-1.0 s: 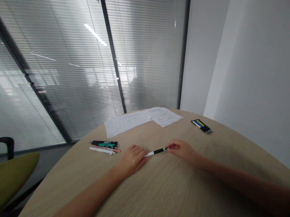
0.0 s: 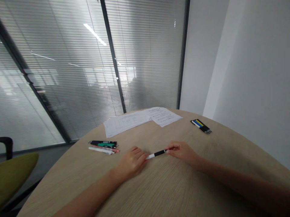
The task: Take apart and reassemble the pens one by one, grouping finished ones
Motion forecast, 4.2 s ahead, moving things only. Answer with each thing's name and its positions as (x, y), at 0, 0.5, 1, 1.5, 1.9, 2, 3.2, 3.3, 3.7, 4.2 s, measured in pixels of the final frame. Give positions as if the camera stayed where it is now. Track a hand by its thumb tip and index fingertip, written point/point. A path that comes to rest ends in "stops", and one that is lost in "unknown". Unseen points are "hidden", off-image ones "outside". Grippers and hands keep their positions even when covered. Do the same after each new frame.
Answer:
right hand: (167, 152)/(164, 152) (166, 149)/(170, 158) (168, 144)/(165, 149) (167, 152)/(170, 155) (166, 153)/(165, 149) (166, 154)/(165, 150) (167, 148)/(171, 157) (167, 147)/(167, 152) (167, 149)/(171, 156) (166, 149)/(173, 159)

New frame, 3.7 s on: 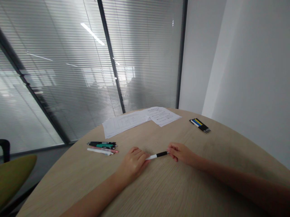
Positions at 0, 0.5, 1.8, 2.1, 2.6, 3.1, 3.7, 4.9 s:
white pen with black grip: (156, 156) (156, 156) (154, 154) (152, 144) (150, 149) (133, 152) (127, 153) (126, 154)
silver pen tip cone: (169, 153) (169, 154) (168, 152) (169, 144) (167, 150) (146, 165) (138, 167) (138, 168)
left hand: (149, 159)/(150, 159) (148, 158)/(150, 159) (147, 156)/(148, 156) (140, 147)/(141, 146) (143, 144)/(150, 144) (123, 131)/(123, 144) (118, 132)/(116, 144) (117, 132)/(115, 145)
right hand: (166, 149)/(170, 155) (165, 148)/(173, 159) (167, 152)/(172, 159) (169, 145)/(171, 151) (166, 153)/(167, 154) (171, 144)/(168, 139) (173, 143)/(170, 138) (173, 144)/(171, 138)

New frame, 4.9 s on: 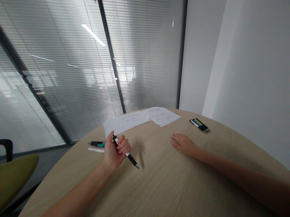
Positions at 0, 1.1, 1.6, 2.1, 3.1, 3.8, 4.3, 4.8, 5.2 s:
white pen with black grip: (126, 153) (127, 155) (131, 151) (146, 155) (191, 124) (194, 124) stops
silver pen tip cone: (138, 167) (138, 168) (144, 163) hidden hidden hidden hidden hidden hidden
left hand: (118, 132)/(116, 145) (121, 134)/(116, 145) (117, 132)/(122, 143) (138, 141)/(139, 147) (149, 162)/(151, 154) (147, 162)/(149, 153) stops
right hand: (173, 143)/(171, 138) (173, 143)/(171, 138) (172, 143)/(169, 138) (159, 167)/(152, 160) (196, 129)/(193, 128) (201, 130)/(199, 129) (201, 127)/(202, 127) (205, 126)/(198, 124) (206, 129)/(199, 127)

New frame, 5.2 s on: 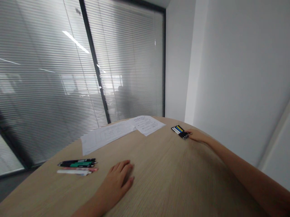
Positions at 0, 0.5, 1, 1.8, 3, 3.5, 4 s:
right hand: (188, 136)/(182, 135) (189, 136)/(182, 134) (188, 137)/(182, 135) (189, 139)/(182, 135) (179, 136)/(178, 130) (178, 129)/(176, 129) (174, 124)/(174, 123)

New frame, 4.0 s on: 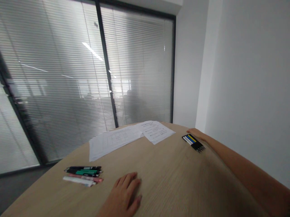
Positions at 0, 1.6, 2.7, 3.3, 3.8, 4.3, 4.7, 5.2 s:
green pen with black grip: (83, 172) (83, 172) (83, 172) (83, 172) (83, 172) (83, 172) (83, 172) (87, 177)
right hand: (186, 132)/(185, 131) (187, 134)/(187, 133) (158, 193)/(152, 173) (159, 192)/(153, 176) stops

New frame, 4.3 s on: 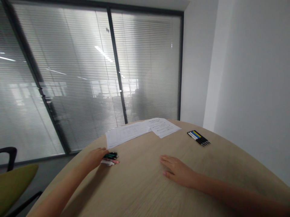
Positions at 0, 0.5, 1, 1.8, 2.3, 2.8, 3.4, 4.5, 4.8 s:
green pen with black grip: (108, 156) (108, 156) (109, 156) (114, 137) (137, 146) (144, 151) (145, 157) (144, 154) (143, 152)
left hand: (101, 156)/(109, 156) (102, 155)/(108, 153) (104, 154)/(105, 155) (111, 144)/(113, 137) (135, 144)/(136, 139) (138, 135)/(139, 149) (140, 138)/(136, 155) (134, 136)/(133, 152) (131, 135)/(131, 151)

